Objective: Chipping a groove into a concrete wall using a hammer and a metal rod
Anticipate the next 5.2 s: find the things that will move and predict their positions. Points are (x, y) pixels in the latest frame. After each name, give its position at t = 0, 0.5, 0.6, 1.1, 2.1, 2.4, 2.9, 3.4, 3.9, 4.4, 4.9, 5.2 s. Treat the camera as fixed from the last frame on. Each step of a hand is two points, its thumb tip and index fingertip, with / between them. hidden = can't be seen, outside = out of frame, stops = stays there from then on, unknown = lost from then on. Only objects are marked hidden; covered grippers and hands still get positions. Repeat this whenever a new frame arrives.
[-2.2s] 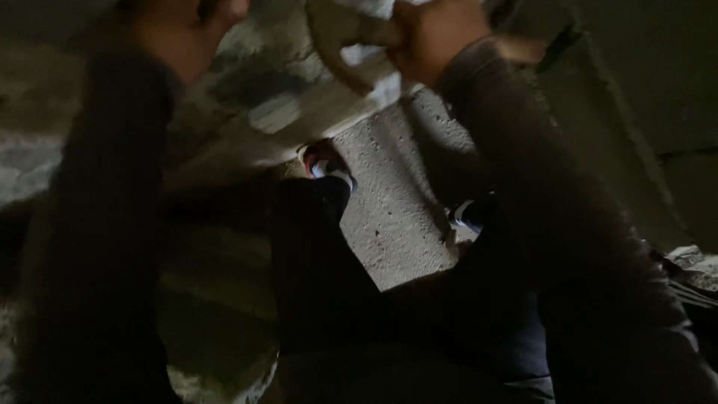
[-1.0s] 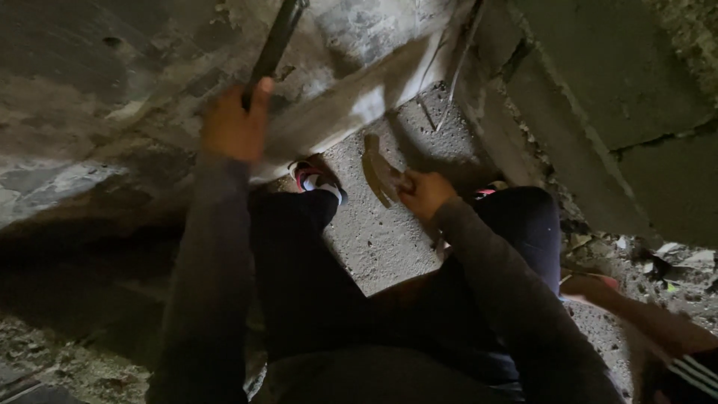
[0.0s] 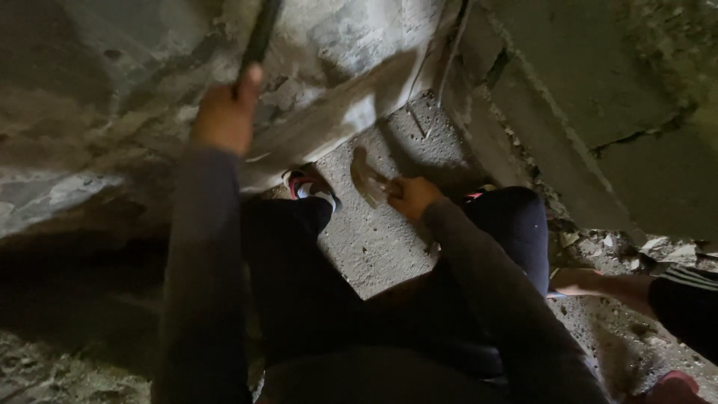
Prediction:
claw hammer with wooden handle: (384, 186) (376, 201) (377, 203) (374, 212) (370, 222) (374, 191) (386, 95) (348, 48) (397, 167) (440, 165) (365, 138) (348, 92)
dark metal rod with nail tip: (260, 36) (277, 45) (278, 49) (272, 46) (266, 33) (259, 17) (257, 12) (253, 20) (271, 36) (255, 29) (255, 36) (252, 27)
left hand: (251, 65)/(251, 121) (268, 81)/(245, 105) (269, 85)/(246, 109) (261, 82)/(241, 96) (256, 68)/(250, 88) (248, 55)/(251, 79) (236, 41)/(229, 84) (235, 48)/(229, 92) (256, 74)/(239, 77) (243, 69)/(219, 86) (234, 60)/(209, 79) (236, 63)/(216, 91)
right hand: (393, 204)/(391, 193) (385, 215)/(391, 208) (386, 216)/(390, 210) (391, 218)/(403, 220) (385, 237)/(389, 230) (385, 200)/(377, 190) (383, 87)/(387, 83) (329, 69)/(310, 5) (390, 184)/(388, 185) (427, 203)/(421, 181) (376, 133)/(377, 119) (365, 81)/(368, 67)

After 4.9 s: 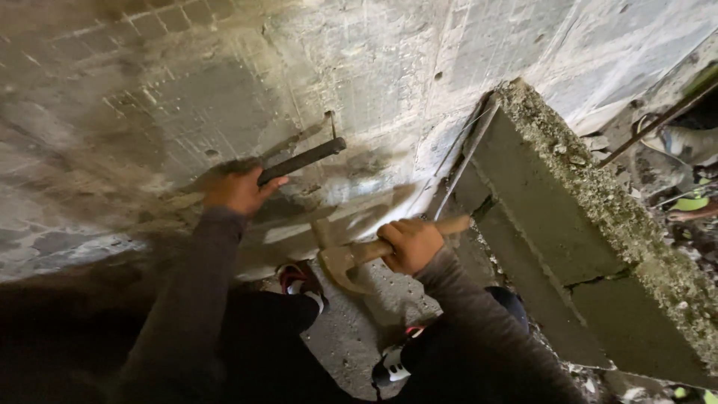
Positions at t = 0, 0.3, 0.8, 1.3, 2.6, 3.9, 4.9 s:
claw hammer with wooden handle: (372, 249) (365, 213) (372, 175) (357, 207) (393, 254) (392, 254) (396, 250)
dark metal rod with nail tip: (301, 160) (300, 153) (298, 147) (301, 154) (306, 158) (318, 183) (307, 184)
left hand: (282, 178)/(256, 183) (283, 178)/(259, 192) (282, 178)/(262, 191) (286, 179)/(264, 192) (300, 185)/(273, 205) (307, 214)/(276, 231) (299, 216)/(271, 228)
right hand: (382, 246)/(384, 235) (379, 207)/(383, 197) (381, 196)/(388, 187) (370, 197)/(377, 200) (384, 276)/(390, 279) (382, 274)/(388, 278) (384, 267)/(388, 274)

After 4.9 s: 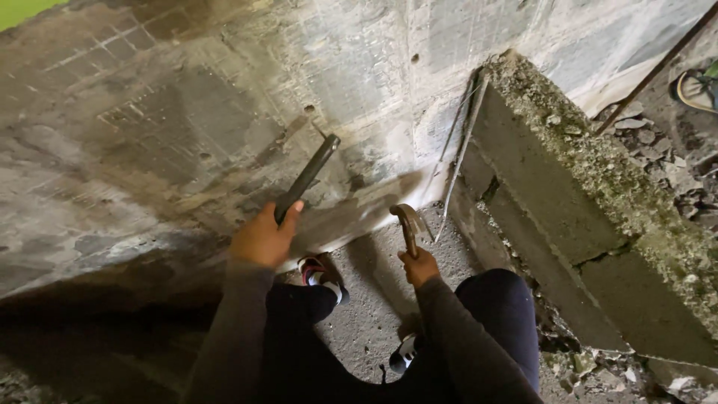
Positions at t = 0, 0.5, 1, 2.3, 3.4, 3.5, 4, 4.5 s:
claw hammer with wooden handle: (409, 237) (412, 239) (408, 248) (348, 178) (358, 160) (376, 178) (418, 247) (416, 254)
dark metal rod with nail tip: (306, 177) (302, 166) (299, 156) (319, 140) (323, 147) (317, 148) (301, 167) (290, 154)
left hand: (300, 207)/(279, 221) (294, 194)/(274, 211) (301, 190)/(293, 215) (350, 168)/(313, 136) (322, 173)/(316, 188) (315, 178)/(304, 195) (296, 197)/(285, 223) (292, 185)/(281, 204)
right hand: (398, 255)/(403, 261) (401, 254)/(407, 261) (400, 269)/(406, 271) (357, 193)/(369, 181) (358, 186)/(367, 169) (359, 189)/(367, 164) (399, 265)/(406, 272) (407, 268)/(416, 271)

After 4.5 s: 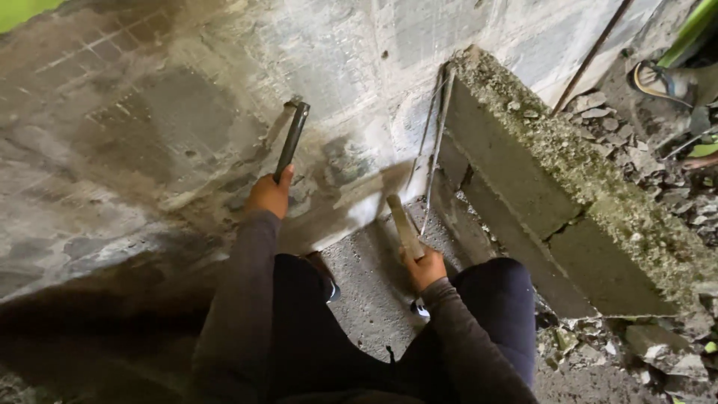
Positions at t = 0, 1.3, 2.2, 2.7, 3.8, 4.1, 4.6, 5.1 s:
claw hammer with wooden handle: (411, 239) (415, 242) (426, 234) (433, 234) (414, 246) (421, 244) (402, 245) (417, 230)
dark metal rod with nail tip: (291, 141) (330, 243) (336, 207) (362, 118) (368, 110) (365, 109) (364, 108) (368, 104)
left hand: (292, 170)/(282, 191) (324, 277)/(318, 266) (309, 235)/(286, 226) (333, 138)/(306, 138) (346, 126)/(323, 132) (342, 128)/(320, 137) (339, 126)/(317, 128) (346, 122)/(320, 133)
right hand: (401, 252)/(410, 256) (412, 258)/(418, 252) (418, 248)/(425, 248) (420, 249)/(432, 242) (404, 262)/(414, 253) (404, 259)/(416, 250) (396, 267)/(407, 251) (411, 253)/(412, 236)

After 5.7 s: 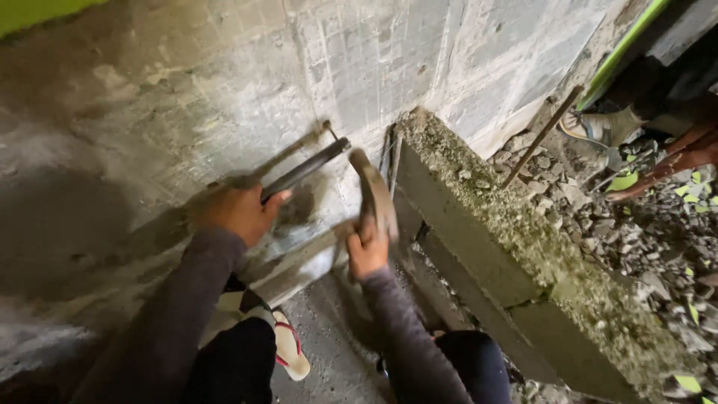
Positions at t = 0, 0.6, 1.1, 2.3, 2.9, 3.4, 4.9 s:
claw hammer with wooden handle: (370, 211) (397, 262) (373, 267) (373, 271) (365, 273) (375, 243) (376, 250)
right hand: (349, 234)/(351, 224) (358, 234)/(357, 237) (358, 287)/(356, 281) (341, 251)/(348, 253) (353, 245)/(350, 249) (345, 226)/(351, 225) (359, 269)/(363, 271)

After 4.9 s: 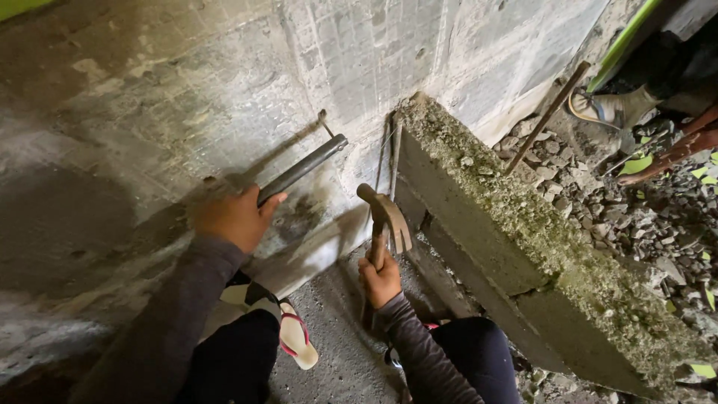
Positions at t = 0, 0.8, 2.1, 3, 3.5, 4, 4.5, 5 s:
claw hammer with wooden handle: (378, 241) (398, 229) (373, 236) (449, 208) (413, 213) (441, 244) (390, 236) (390, 242)
dark metal rod with nail tip: (301, 169) (304, 170) (304, 173) (308, 165) (305, 162) (307, 168) (293, 172) (309, 198)
left hand: (278, 197)/(252, 198) (289, 208)/(269, 226) (288, 209)/(272, 234) (296, 209)/(285, 235) (296, 203)/(279, 223) (297, 202)/(283, 226) (279, 198)/(269, 219) (283, 217)/(260, 218)
right hand: (361, 261)/(364, 263) (356, 221)/(352, 225) (353, 259)/(355, 264) (401, 209)/(400, 214) (365, 229)/(371, 244) (381, 221)/(376, 228) (373, 261)/(375, 271) (372, 262)/(375, 269)

